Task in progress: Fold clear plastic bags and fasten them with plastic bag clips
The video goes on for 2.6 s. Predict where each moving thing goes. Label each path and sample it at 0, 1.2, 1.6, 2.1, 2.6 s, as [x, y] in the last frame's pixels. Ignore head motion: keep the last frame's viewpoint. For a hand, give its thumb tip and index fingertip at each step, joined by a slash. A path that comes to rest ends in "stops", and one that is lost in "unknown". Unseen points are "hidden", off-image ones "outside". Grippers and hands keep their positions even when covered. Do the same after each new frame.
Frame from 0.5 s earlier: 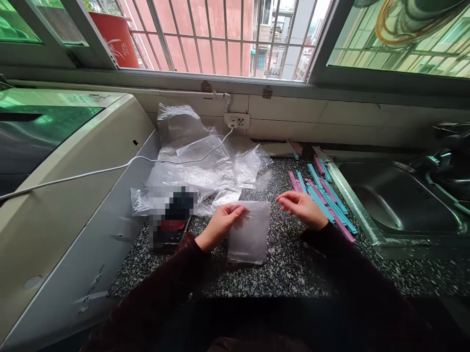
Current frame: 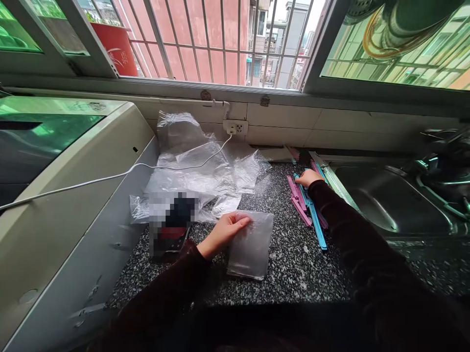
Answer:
folded clear plastic bag: [250, 245] [247, 253] [233, 239] [238, 240] [240, 238]
blue bag clip: hidden [252, 223] [248, 211] stops
left hand: [253, 218]/[251, 224] [257, 228]/[255, 225] [235, 204]/[232, 211] [243, 211]/[240, 213] [245, 218]/[250, 215]

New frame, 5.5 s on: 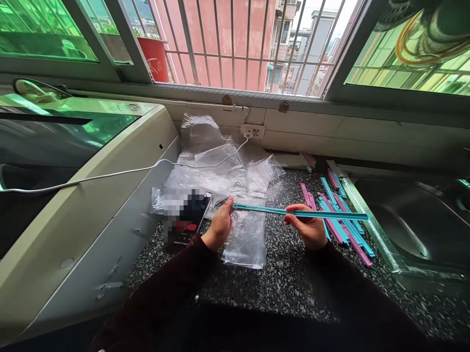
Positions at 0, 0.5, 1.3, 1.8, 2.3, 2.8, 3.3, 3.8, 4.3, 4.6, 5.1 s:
blue bag clip: [286, 212] [289, 210] [289, 215] [285, 217] [281, 217] [280, 218] [280, 219] [264, 211] [256, 210] stops
left hand: [233, 194]/[241, 199] [249, 209]/[248, 211] [257, 221]/[255, 219] [252, 211]/[255, 213] [248, 206]/[249, 209] [247, 206]/[246, 210] [249, 207]/[248, 212] [249, 208]/[249, 213] [249, 208]/[248, 214] stops
right hand: [286, 215]/[286, 209] [288, 212]/[288, 208] [283, 215]/[285, 211] [280, 219]/[280, 215] [280, 221]/[282, 212] [283, 222]/[282, 211] [284, 225]/[286, 219] [281, 224]/[277, 218] [277, 224]/[271, 217] stops

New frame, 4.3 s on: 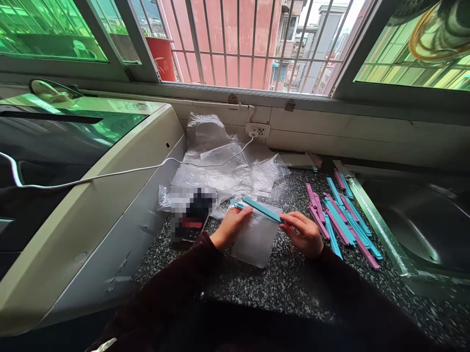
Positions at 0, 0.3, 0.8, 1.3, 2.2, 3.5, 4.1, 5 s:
folded clear plastic bag: [256, 238] [255, 239] [256, 237] [260, 235] [264, 231] [259, 226] [276, 211] [295, 163]
blue bag clip: [261, 209] [260, 209] [258, 209] [263, 210] [266, 210] [258, 207] [279, 191] [311, 160]
left hand: [254, 208]/[253, 213] [252, 210]/[252, 214] [252, 209]/[251, 213] [247, 199]/[241, 215] [247, 200]/[242, 216] [250, 204]/[247, 208] [281, 208]/[277, 208] [276, 151]/[277, 151]
right hand: [283, 224]/[277, 217] [281, 224]/[275, 218] [282, 222]/[276, 216] [282, 220]/[281, 212] [291, 216]/[286, 218] [270, 233]/[276, 237] [295, 202]/[298, 202] [313, 165]/[319, 167]

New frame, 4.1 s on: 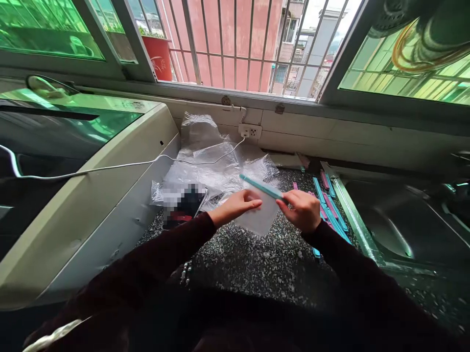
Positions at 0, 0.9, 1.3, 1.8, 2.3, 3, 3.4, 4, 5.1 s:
folded clear plastic bag: [259, 207] [284, 164] stops
blue bag clip: [263, 189] [299, 163] stops
crinkled clear plastic bag: hidden [232, 204] [232, 204] [232, 204] [230, 203] [272, 221] [282, 234] [254, 222] [252, 214]
left hand: [263, 204]/[260, 204] [266, 153]/[267, 153] [231, 177]/[230, 178] [225, 194]/[223, 191] [227, 201]/[226, 201] [243, 203]/[242, 209] [246, 205]/[247, 199] [231, 199]/[228, 203] [229, 199]/[226, 203]
right hand: [277, 200]/[280, 200] [301, 166]/[307, 169] [280, 175]/[281, 174] [263, 176]/[262, 177] [236, 204]/[238, 207] [291, 206]/[296, 212] [297, 203]/[301, 213] [287, 194]/[285, 204] [286, 204]/[290, 209]

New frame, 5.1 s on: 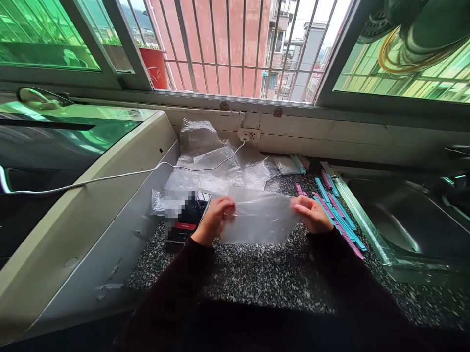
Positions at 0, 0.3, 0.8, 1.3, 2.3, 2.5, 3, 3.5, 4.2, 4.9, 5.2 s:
crinkled clear plastic bag: [258, 217] [270, 228] [281, 226] [257, 206] [265, 216] [265, 224] [276, 231] [265, 219] [265, 228] [260, 217] [255, 217]
left hand: [234, 202]/[231, 207] [227, 193]/[228, 188] [274, 209]/[270, 210] [241, 198]/[238, 203] [244, 209]/[247, 209] [239, 208]/[244, 210] [271, 224]/[269, 221] [261, 210]/[255, 215] [267, 215]/[262, 218] [256, 204]/[257, 209] [251, 201]/[252, 202]
right hand: [294, 204]/[298, 209] [294, 215]/[302, 216] [316, 215]/[304, 215] [278, 214]/[274, 208] [284, 206]/[287, 204] [287, 205]/[291, 206] [288, 215]/[285, 211] [279, 212]/[280, 214] [279, 215]/[281, 218] [278, 217]/[274, 215] [264, 231]/[269, 235]

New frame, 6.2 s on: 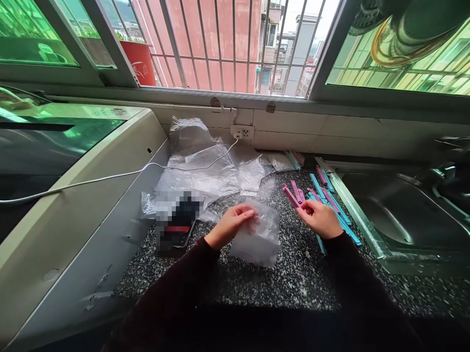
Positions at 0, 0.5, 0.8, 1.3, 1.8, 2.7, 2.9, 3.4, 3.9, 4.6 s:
crinkled clear plastic bag: [256, 234] [254, 237] [256, 241] [253, 245] [253, 243] [251, 245] [251, 247] [254, 243] [256, 245] [253, 236]
pink bag clip: [292, 198] [270, 209] [264, 212] [260, 216] [262, 216] [260, 216] [260, 217] [261, 216] [268, 213] [285, 215]
left hand: [258, 211]/[256, 217] [257, 212]/[254, 218] [257, 217]/[256, 221] [251, 204]/[247, 216] [247, 200]/[248, 216] [249, 201]/[249, 217] [250, 203]/[250, 218] [248, 202]/[249, 218] [252, 203]/[248, 218] [244, 198]/[245, 213]
right hand: [297, 208]/[300, 213] [283, 217]/[281, 215] [281, 221]/[275, 215] [277, 225]/[269, 218] [272, 222]/[271, 218] [272, 221]/[271, 221] [271, 223]/[272, 227] [272, 224]/[271, 226] [280, 220]/[273, 218] [280, 217]/[279, 212]

